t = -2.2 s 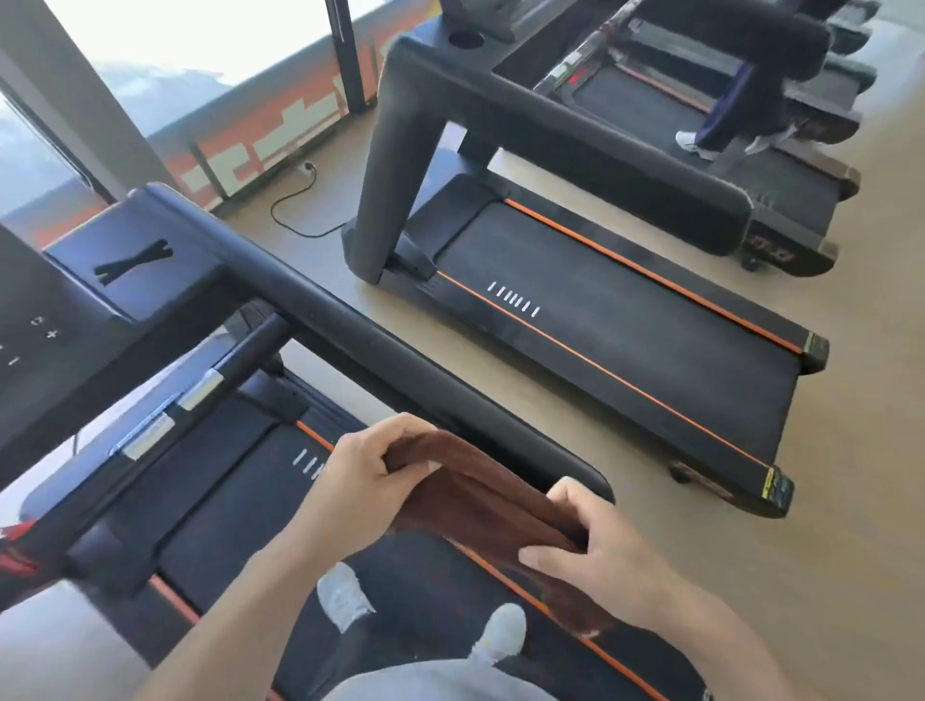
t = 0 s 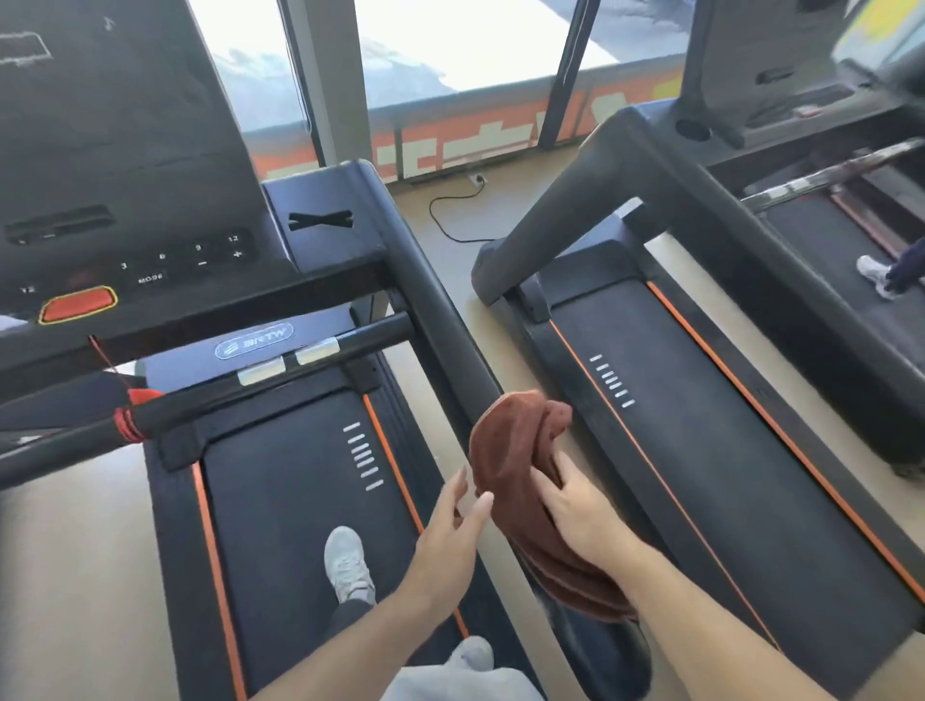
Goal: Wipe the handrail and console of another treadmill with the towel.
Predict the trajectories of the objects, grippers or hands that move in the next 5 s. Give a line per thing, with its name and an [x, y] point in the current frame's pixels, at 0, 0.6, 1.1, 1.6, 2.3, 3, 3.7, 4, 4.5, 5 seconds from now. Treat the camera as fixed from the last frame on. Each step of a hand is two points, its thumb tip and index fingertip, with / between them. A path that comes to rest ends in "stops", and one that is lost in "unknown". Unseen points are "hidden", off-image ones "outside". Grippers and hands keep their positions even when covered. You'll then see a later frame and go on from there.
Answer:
brown towel: [523, 484] [491, 480] [415, 344] [379, 294] [316, 217] [371, 247] [332, 231] [344, 212] [346, 209] [359, 237]
left hand: [488, 494]/[471, 460] [460, 505]/[463, 496] [354, 367]/[363, 350] [300, 283]/[307, 271] [260, 254]/[267, 232] [323, 317]/[331, 305] [299, 263]/[306, 241] [307, 192]/[313, 166] [291, 270]/[297, 243] [291, 300]/[297, 283]
right hand: [521, 460]/[518, 431] [485, 500]/[491, 416] [420, 312]/[411, 278] [351, 243]/[350, 213] [281, 159]/[281, 160] [383, 241]/[410, 212] [290, 189]/[280, 166] [324, 162]/[338, 157] [313, 234]/[307, 214] [377, 237]/[396, 208]

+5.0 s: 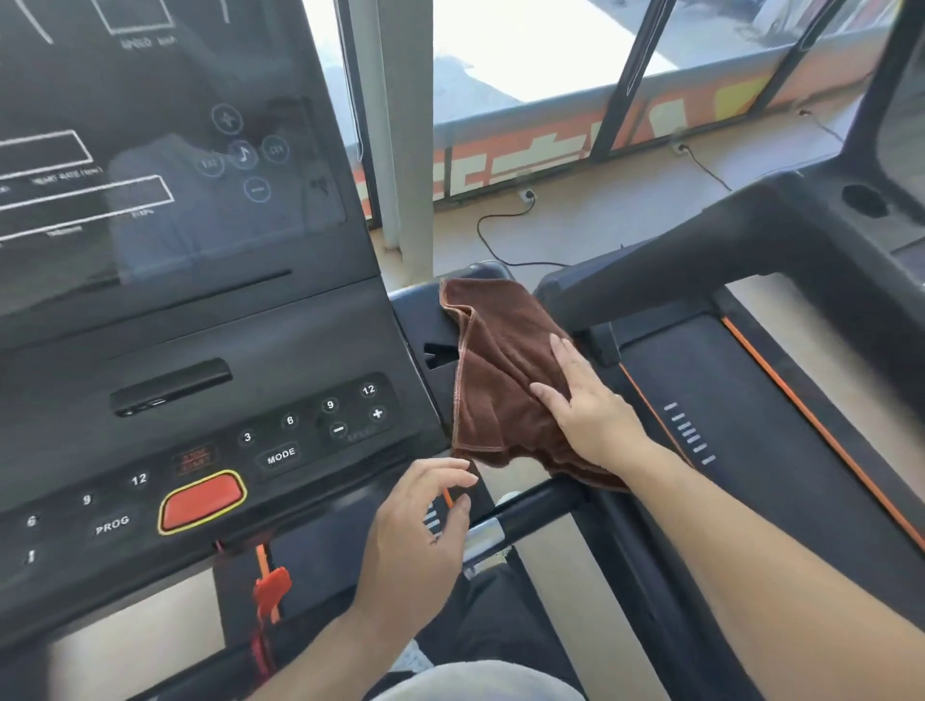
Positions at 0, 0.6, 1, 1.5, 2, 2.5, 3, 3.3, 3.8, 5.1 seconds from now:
brown towel: [509, 376] [627, 555] [590, 499] outside outside outside outside outside outside outside
left hand: [461, 499]/[476, 488] [552, 618]/[573, 609] [515, 642]/[537, 635] outside outside outside outside outside outside outside
right hand: [536, 383]/[550, 337] [635, 595]/[690, 530] [592, 485]/[583, 433] outside/[755, 687] outside outside outside outside outside outside

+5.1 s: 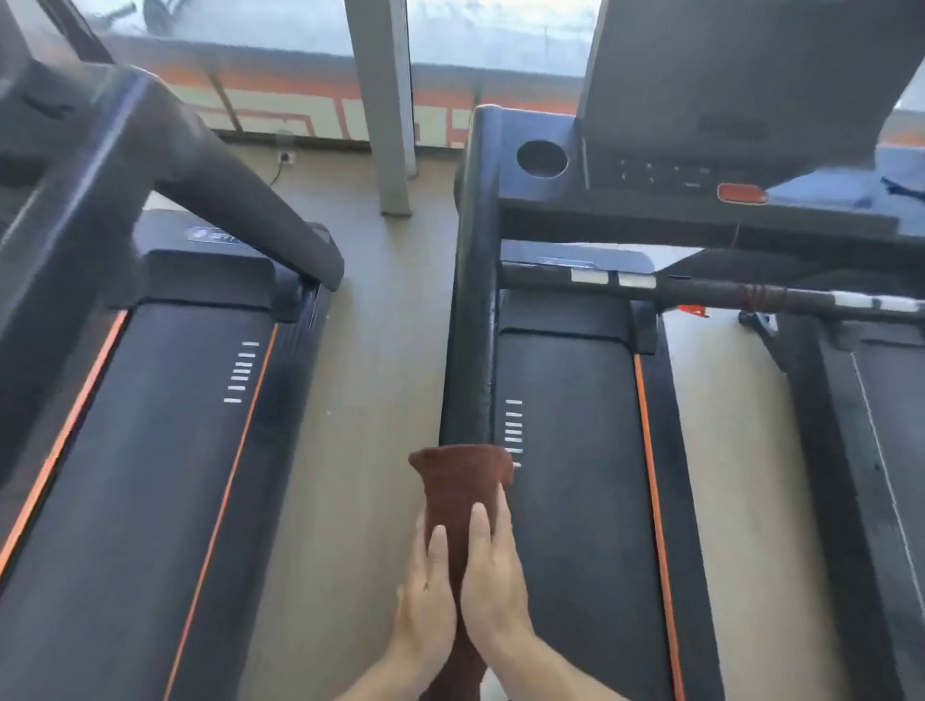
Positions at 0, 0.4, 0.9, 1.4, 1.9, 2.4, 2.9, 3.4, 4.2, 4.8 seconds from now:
brown towel: [460, 523] [467, 396] [475, 386] [480, 614] [479, 545] [474, 356] [493, 222] [489, 167] [513, 177] [513, 181]
left hand: [435, 522]/[427, 494] [470, 330]/[445, 311] [494, 349]/[465, 304] [456, 649]/[422, 610] [455, 548]/[422, 513] [467, 355]/[443, 333] [492, 217]/[462, 190] [523, 133]/[499, 102] [533, 215]/[498, 190] [543, 209]/[497, 193]
right hand: [480, 504]/[495, 477] [493, 320]/[490, 325] [494, 366]/[462, 396] [490, 642]/[488, 564] [470, 526]/[483, 444] [476, 342]/[454, 316] [507, 194]/[482, 175] [543, 116]/[528, 118] [545, 167]/[539, 186] [546, 177]/[524, 175]

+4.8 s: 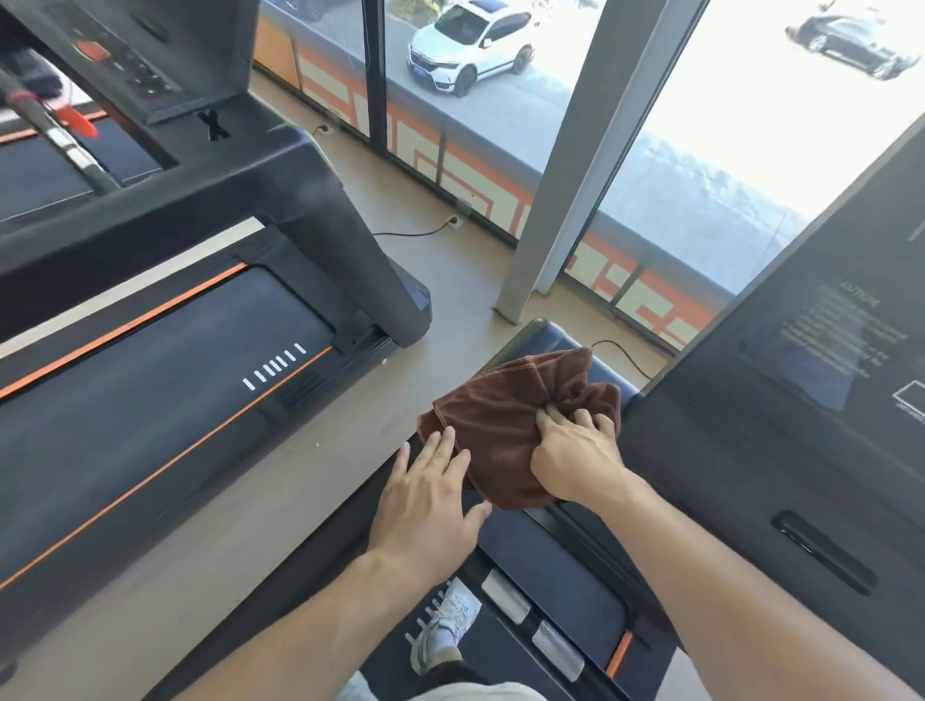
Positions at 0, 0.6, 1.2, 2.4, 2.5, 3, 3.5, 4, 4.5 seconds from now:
brown towel: [515, 419] [511, 428] [523, 389] [397, 596] outside outside outside outside [512, 645]
left hand: [491, 491]/[467, 432] [492, 502]/[467, 436] [474, 417]/[461, 388] [348, 567]/[365, 547] [369, 598]/[381, 583] [358, 678]/[382, 658] outside outside/[467, 688] outside/[395, 686]
right hand: [545, 444]/[537, 418] [553, 449]/[533, 435] [483, 424]/[506, 382] [440, 623]/[396, 618] [444, 666]/[389, 666] outside/[386, 642] outside outside [512, 670]/[526, 571]

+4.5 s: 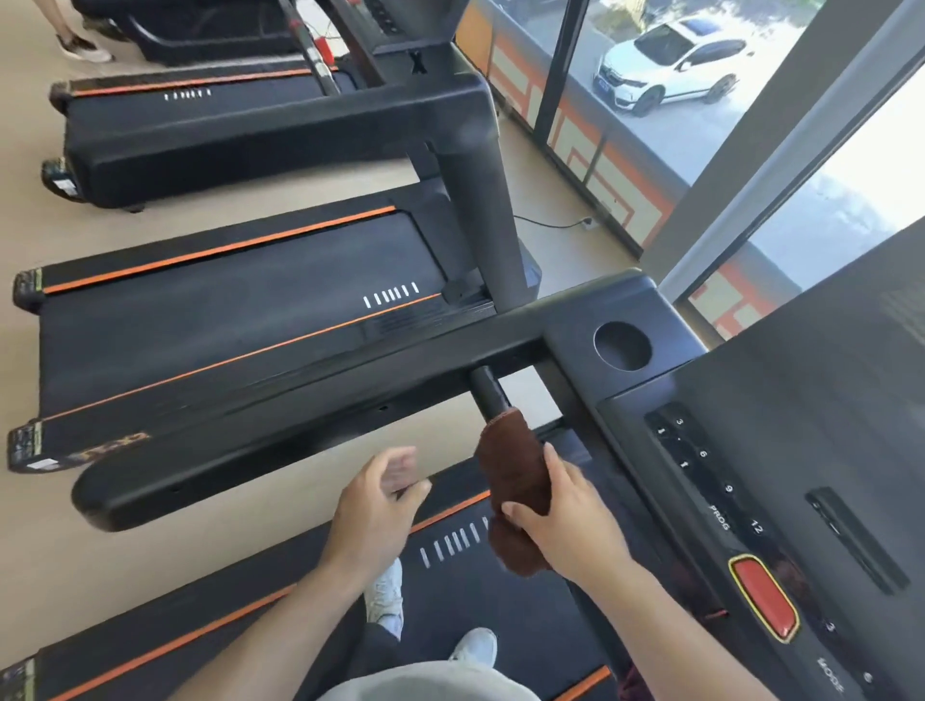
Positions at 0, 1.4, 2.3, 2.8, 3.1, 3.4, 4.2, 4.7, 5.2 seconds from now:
brown towel: [515, 484] [551, 547] [465, 420] [488, 436] [522, 499] [542, 533] [487, 424] [482, 432] [541, 545]
left hand: [424, 482]/[420, 453] [483, 585]/[484, 573] [378, 574]/[380, 564] [366, 572]/[368, 559] [386, 618]/[389, 604] [442, 606]/[451, 596] [400, 581]/[406, 575] [369, 568]/[375, 562] [483, 546]/[487, 541]
right hand: [508, 495]/[546, 442] [549, 591]/[557, 561] [474, 391]/[496, 385] [501, 396]/[494, 416] [520, 493]/[518, 510] [537, 563]/[541, 545] [500, 440]/[499, 385] [480, 428]/[491, 384] [540, 578]/[537, 529]

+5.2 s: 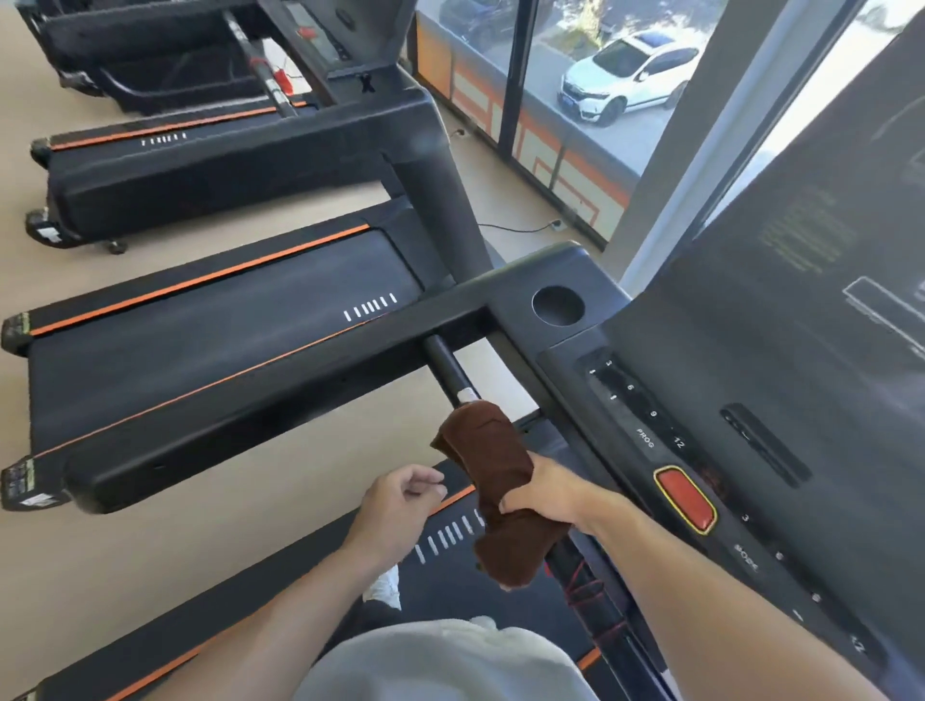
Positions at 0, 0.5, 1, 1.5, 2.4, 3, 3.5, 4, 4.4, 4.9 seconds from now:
brown towel: [499, 489] [522, 473] [476, 462] [474, 604] outside outside outside outside outside outside
left hand: [441, 486]/[444, 482] [521, 468]/[497, 462] [464, 439]/[490, 453] [522, 544]/[534, 533] [616, 600]/[625, 610] [588, 599]/[636, 615] [590, 596]/[607, 588] [582, 587]/[601, 581] [574, 595]/[604, 586] outside
right hand: [496, 513]/[498, 478] [495, 516]/[510, 463] [486, 497]/[507, 506] [455, 679]/outside outside/[676, 689] outside [606, 685]/[646, 675] [578, 643]/[623, 624] outside outside

